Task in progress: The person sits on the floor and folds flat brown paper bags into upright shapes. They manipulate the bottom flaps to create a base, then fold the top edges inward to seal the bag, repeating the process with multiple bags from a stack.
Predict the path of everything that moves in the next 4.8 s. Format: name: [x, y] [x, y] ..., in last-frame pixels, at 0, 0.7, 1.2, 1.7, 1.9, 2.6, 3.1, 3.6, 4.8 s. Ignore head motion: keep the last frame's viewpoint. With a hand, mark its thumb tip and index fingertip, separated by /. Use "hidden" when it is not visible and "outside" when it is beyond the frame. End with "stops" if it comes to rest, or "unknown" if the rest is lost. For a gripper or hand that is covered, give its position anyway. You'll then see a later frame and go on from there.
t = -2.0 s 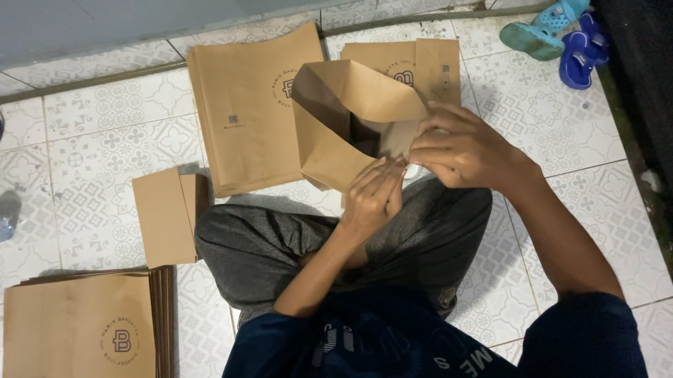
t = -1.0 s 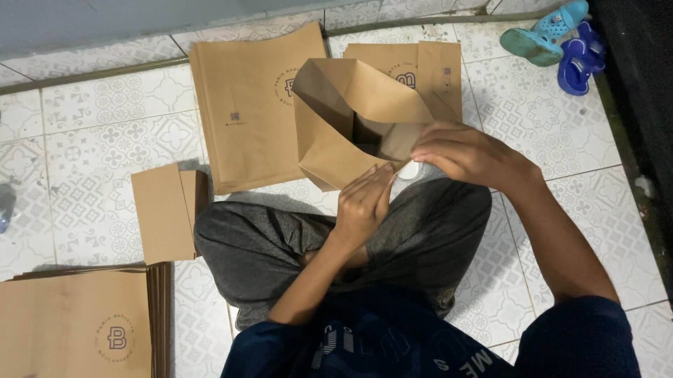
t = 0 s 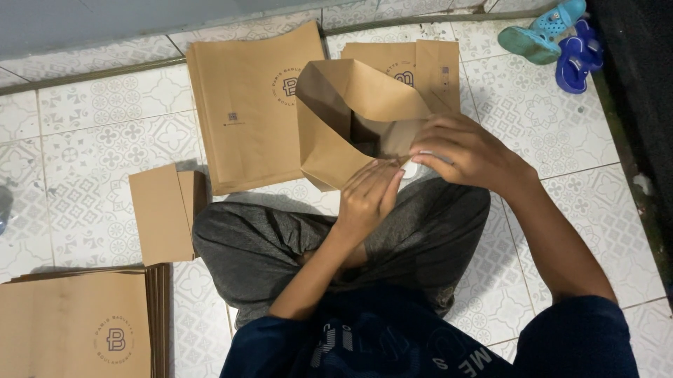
brown paper bag with printed logo: [361, 124] [362, 125] [361, 124] [360, 124] [359, 124] [360, 124] [357, 127] [363, 120] [348, 149]
left hand: [405, 172]/[403, 167] [409, 173]/[395, 154] [412, 168]/[408, 156] [407, 166]/[410, 157] [406, 166]/[409, 158] [412, 164]/[411, 165] [406, 170]/[406, 165] [383, 183]/[383, 180] [367, 189]/[348, 152]
right hand: [413, 160]/[409, 150] [420, 158]/[411, 139] [417, 160]/[406, 149] [413, 157]/[407, 156] [411, 157]/[407, 160] [414, 156]/[409, 156] [408, 153]/[408, 156] [415, 147]/[410, 148] [422, 167]/[427, 128]

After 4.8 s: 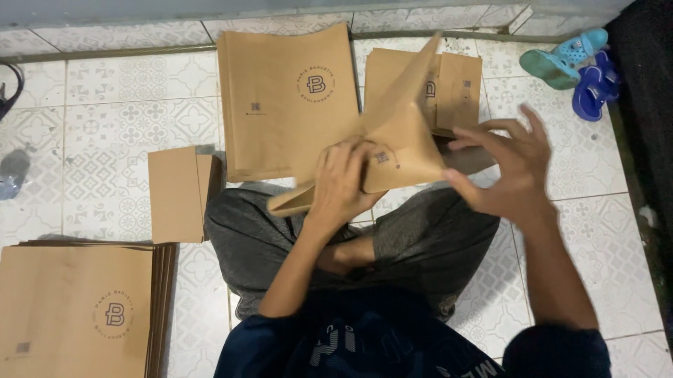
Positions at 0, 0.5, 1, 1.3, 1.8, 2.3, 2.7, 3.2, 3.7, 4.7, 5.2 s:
brown paper bag with printed logo: [373, 145] [354, 144] [347, 141] [349, 148] [348, 158] [362, 154] [354, 173] [354, 147] [332, 182] [316, 100] [315, 118]
left hand: [387, 187]/[373, 148] [384, 181]/[378, 151] [374, 178]/[370, 147] [376, 188]/[384, 141] [371, 194]/[387, 144] [372, 171]/[380, 162] [381, 171]/[376, 167] [376, 164]/[381, 159] [390, 163]/[380, 165] [269, 146]/[275, 145] [304, 205]/[300, 150]
right hand: [447, 168]/[457, 130] [408, 137]/[441, 105] [414, 175]/[437, 129] [400, 159]/[404, 172] [396, 167]/[396, 176] [391, 178]/[402, 135] [400, 174]/[391, 164] [399, 169]/[396, 153] [394, 169]/[394, 147] [346, 141]/[352, 123] [364, 145]/[357, 136]

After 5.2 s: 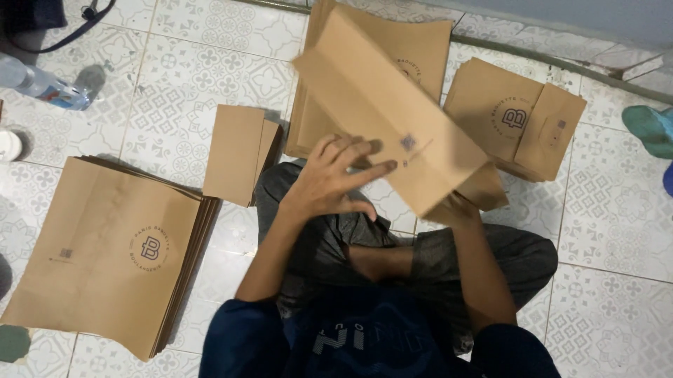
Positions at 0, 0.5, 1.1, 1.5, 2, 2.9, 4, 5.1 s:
brown paper bag with printed logo: [391, 118] [367, 169] [396, 165] [407, 169] [412, 177] [439, 182] [433, 192] [407, 177]
left hand: [381, 222]/[396, 165] [377, 207]/[383, 173] [422, 191]/[425, 175] [440, 188]/[443, 188] [438, 196]/[442, 195] [441, 216]/[458, 162] [457, 207]/[492, 171] [460, 183]/[461, 177]
right hand: [434, 161]/[429, 148] [468, 142]/[454, 142] [440, 187]/[482, 153] [472, 151]/[483, 161] [486, 155]/[487, 162] [472, 201]/[464, 190] [452, 230]/[473, 196] [479, 190]/[479, 179]

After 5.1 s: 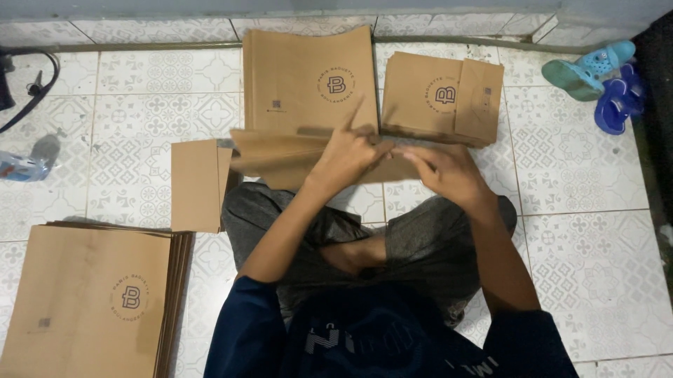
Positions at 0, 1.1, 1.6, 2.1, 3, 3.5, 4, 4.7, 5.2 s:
brown paper bag with printed logo: [342, 160] [335, 101] [333, 109] [334, 115] stops
left hand: [391, 155]/[390, 149] [327, 131]/[329, 113] [312, 133]/[302, 117] [327, 143]/[328, 118] [321, 75]/[307, 60] [325, 87]/[322, 67] [335, 118]/[325, 93] [352, 135]/[333, 108] [347, 135]/[326, 107]
right hand: [404, 155]/[399, 144] [319, 129]/[324, 107] [326, 141]/[328, 122] [335, 136]/[340, 119] [329, 77]/[343, 58] [330, 68]/[349, 49] [343, 107]/[357, 87] [346, 101]/[360, 83] [352, 73]/[361, 56]

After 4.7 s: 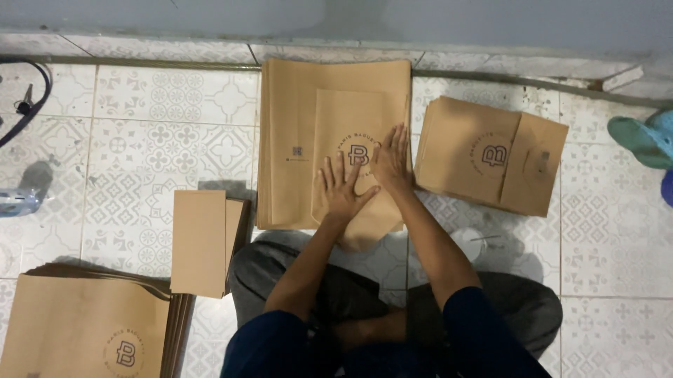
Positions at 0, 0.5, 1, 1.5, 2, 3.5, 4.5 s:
brown paper bag with printed logo: [360, 166] [358, 163] [358, 167] [359, 169] [349, 144] [353, 139] [355, 142]
left hand: [379, 190]/[361, 158] [373, 193]/[353, 157] [358, 218]/[350, 174] [327, 236]/[333, 205] [320, 197]/[323, 187] [332, 172]/[335, 166] [353, 206]/[364, 188]
right hand: [376, 146]/[394, 127] [385, 114]/[398, 95] [361, 209]/[361, 185] [375, 240]/[367, 218] [386, 204]/[375, 189] [355, 236]/[338, 225] [387, 188]/[381, 185]

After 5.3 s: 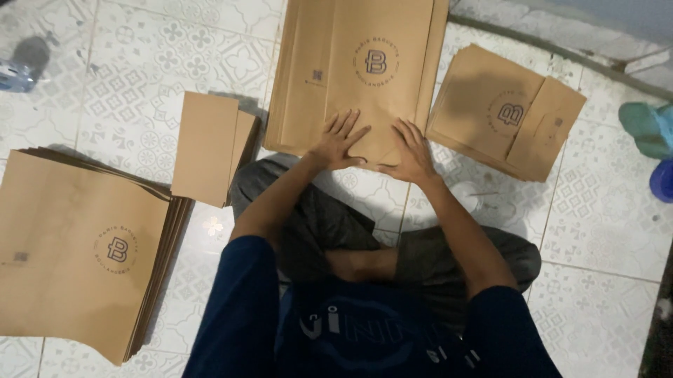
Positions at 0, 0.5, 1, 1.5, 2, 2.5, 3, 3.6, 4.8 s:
left hand: [367, 164]/[370, 128] [330, 130]/[343, 102] [337, 127]/[349, 102] [331, 155]/[357, 131] [331, 125]/[340, 114] [356, 108]/[360, 93] [335, 116]/[351, 91] [350, 112]/[356, 88] [379, 123]/[385, 100]
right hand: [373, 168]/[390, 127] [404, 145]/[389, 111] [414, 122]/[399, 105] [397, 158]/[373, 127] [407, 126]/[401, 115] [395, 107]/[393, 92] [387, 128]/[390, 93] [391, 115]/[394, 92] [391, 119]/[389, 96]

